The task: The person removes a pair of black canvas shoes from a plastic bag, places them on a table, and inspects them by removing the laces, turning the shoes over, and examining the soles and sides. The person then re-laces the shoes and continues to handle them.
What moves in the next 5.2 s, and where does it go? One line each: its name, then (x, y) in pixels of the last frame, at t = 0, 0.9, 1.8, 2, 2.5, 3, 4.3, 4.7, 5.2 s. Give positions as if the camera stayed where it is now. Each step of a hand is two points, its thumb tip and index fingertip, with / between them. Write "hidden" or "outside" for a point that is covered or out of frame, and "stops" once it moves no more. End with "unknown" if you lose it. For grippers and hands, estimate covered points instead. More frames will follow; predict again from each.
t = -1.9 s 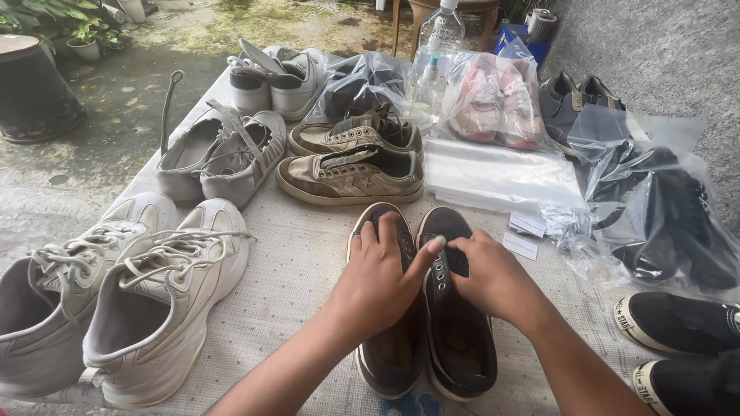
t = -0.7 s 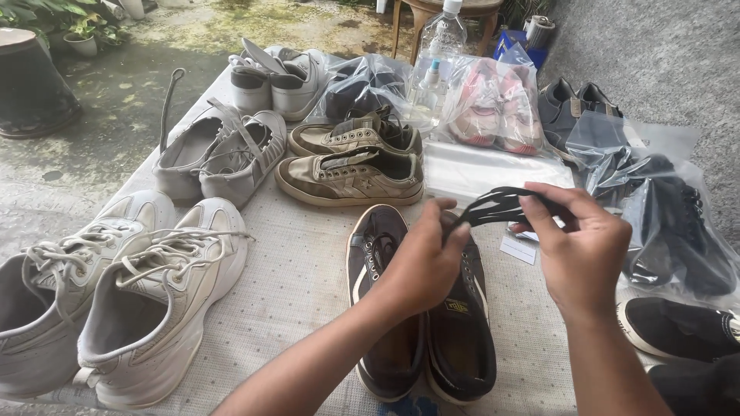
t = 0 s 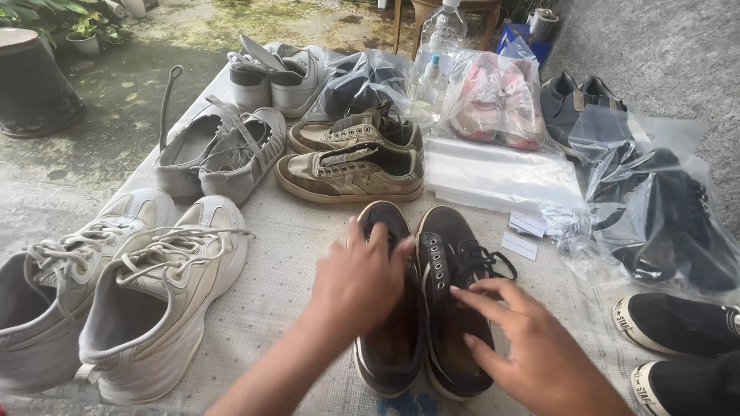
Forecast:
black canvas shoe with white stripe: (387, 300) (384, 301) (271, 292) (264, 294) stops
black canvas shoe with white stripe: (456, 303) (456, 303) (456, 303) (456, 303) (457, 301) (443, 280) (437, 286) stops
black shoelace: (481, 263) (481, 263) (481, 263) (481, 263) (477, 256) (473, 250) hidden (463, 241) (447, 238)
left hand: (411, 242)/(381, 240) (411, 264)/(389, 212) (311, 255)/(279, 187) (434, 259)/(388, 190) (445, 317)/(460, 234) (412, 266)/(437, 207) (450, 258)/(446, 219) (420, 232)/(433, 212) (405, 228)/(438, 217)
right hand: (467, 339)/(452, 289) (415, 296)/(427, 239) (421, 289)/(427, 243) (469, 248)/(472, 213) (454, 306)/(467, 225) (481, 278)/(496, 207) (467, 266)/(451, 246) (476, 260)/(460, 215) (439, 259)/(440, 264)

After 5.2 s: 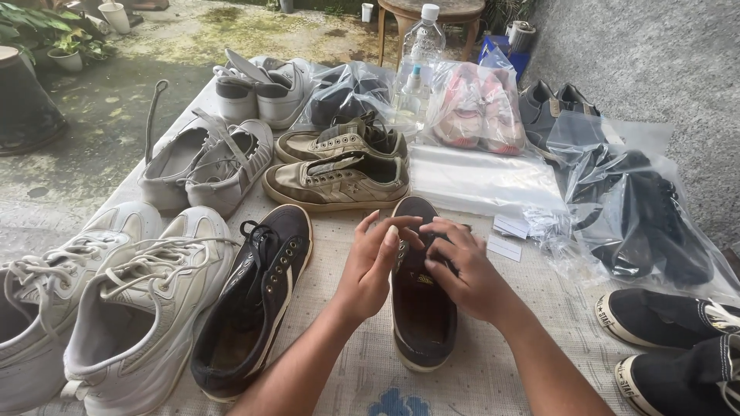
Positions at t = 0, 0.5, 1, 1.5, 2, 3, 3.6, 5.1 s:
black shoelace: (430, 240) (431, 239) (485, 293) (471, 310) (509, 273) (521, 296) stops
left hand: (389, 231)/(421, 220) (391, 232)/(418, 249) (427, 265)/(423, 259) (419, 258)/(417, 275) (421, 297)/(421, 264) (433, 250)/(422, 262) (416, 235)/(408, 213) (413, 207)/(419, 198)
right hand: (424, 261)/(425, 267) (433, 286)/(434, 292) (556, 223)/(534, 256) (439, 243)/(438, 234) (574, 234)/(566, 239) (431, 281)/(443, 229) (448, 218)/(433, 230) (438, 214)/(431, 205)

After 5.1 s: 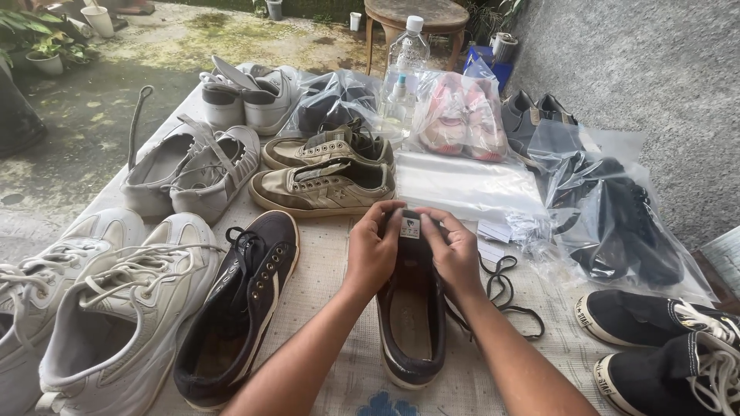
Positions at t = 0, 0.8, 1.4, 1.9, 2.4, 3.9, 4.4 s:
left hand: (398, 214)/(405, 205) (397, 216)/(407, 203) (392, 215)/(405, 198) (404, 219)/(400, 206) (397, 217)/(402, 206) (398, 215)/(397, 206) (372, 204)/(409, 241)
right hand: (423, 221)/(416, 211) (430, 221)/(423, 202) (431, 222)/(420, 209) (422, 217)/(419, 207) (416, 222)/(416, 204) (421, 219)/(414, 212) (446, 229)/(428, 252)

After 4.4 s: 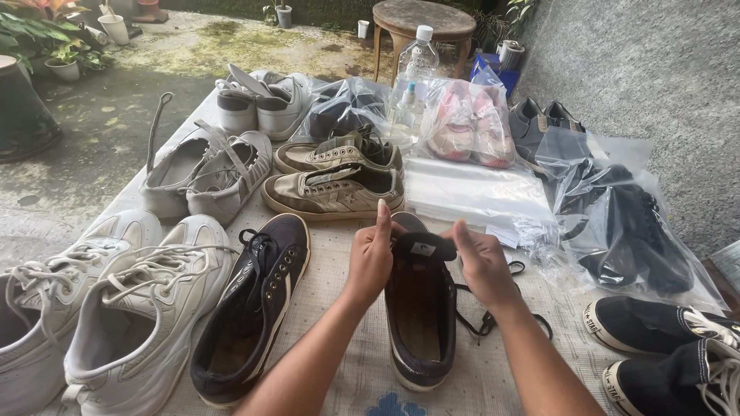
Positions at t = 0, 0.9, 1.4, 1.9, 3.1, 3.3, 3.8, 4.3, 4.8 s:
black shoelace: (497, 313) (497, 313) (492, 286) (488, 308) (495, 319) (494, 320) (491, 321) (484, 318) (470, 304)
left hand: (385, 205)/(420, 243) (418, 279)/(411, 301) (457, 293)/(417, 314) (439, 256)/(440, 247) (432, 283)/(424, 221) (432, 280)/(427, 232) (431, 277)/(427, 248) (423, 224)/(403, 224) (458, 383)/(393, 285)
right hand: (457, 231)/(438, 254) (465, 283)/(435, 285) (473, 320)/(477, 308) (498, 257)/(495, 239) (440, 250)/(440, 255) (445, 246)/(440, 252) (444, 249)/(442, 258) (470, 250)/(476, 268) (421, 231)/(398, 221)

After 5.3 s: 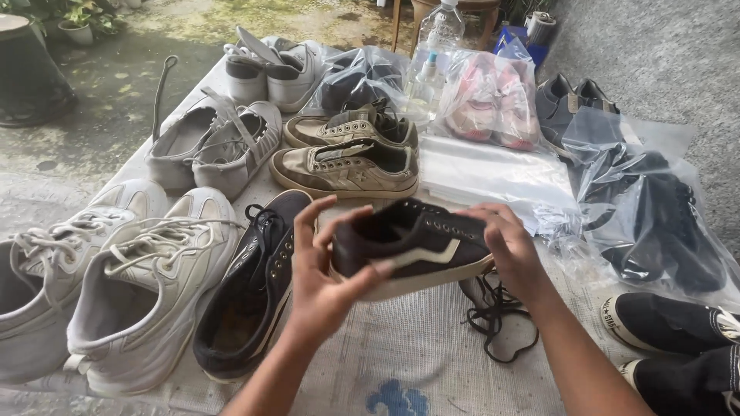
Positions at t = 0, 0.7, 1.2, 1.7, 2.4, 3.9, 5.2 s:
black canvas shoe with white stripe: (414, 248) (419, 245) (417, 241) (412, 244) (412, 233) (420, 249) (428, 280)
left hand: (389, 272)/(339, 201) (375, 228)/(372, 196) (370, 225)/(370, 202) (477, 307)/(481, 254) (377, 226)/(333, 192) (391, 244)/(377, 198) (423, 267)/(378, 227)
right hand: (493, 227)/(458, 215) (387, 264)/(382, 234) (420, 256)/(412, 237) (469, 231)/(463, 238) (478, 231)/(471, 223) (388, 265)/(388, 230) (423, 265)/(424, 226)

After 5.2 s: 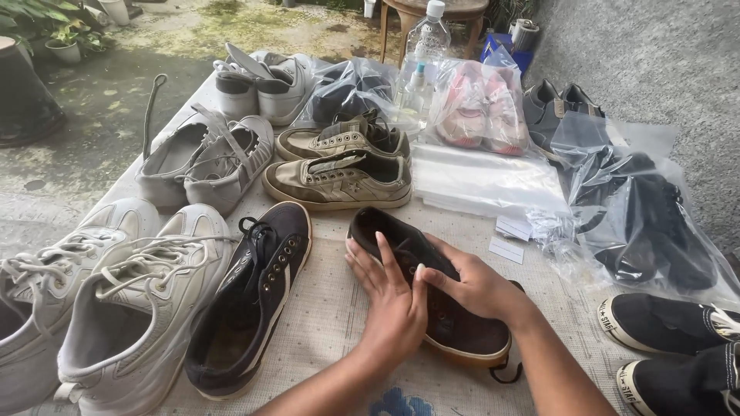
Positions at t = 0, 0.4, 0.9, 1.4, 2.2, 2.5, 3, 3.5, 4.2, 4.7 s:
black canvas shoe with white stripe: (428, 288) (431, 273) (423, 279) (418, 271) (449, 231) (447, 236) (441, 238) (439, 241) (420, 268) (387, 276)
left hand: (422, 274)/(376, 235) (453, 248)/(430, 198) (451, 270)/(432, 227) (423, 305)/(398, 256) (464, 264)/(431, 216) (412, 248)/(419, 213) (406, 260)/(413, 224) (422, 273)/(410, 230) (444, 269)/(423, 230) (431, 286)/(438, 231)
right hand: (422, 272)/(422, 233) (458, 243)/(457, 212) (479, 251)/(448, 231) (435, 317)/(449, 251) (504, 269)/(487, 216) (486, 275)/(483, 229) (485, 279)/(468, 234) (502, 271)/(472, 234) (438, 296)/(451, 264) (476, 264)/(477, 254)

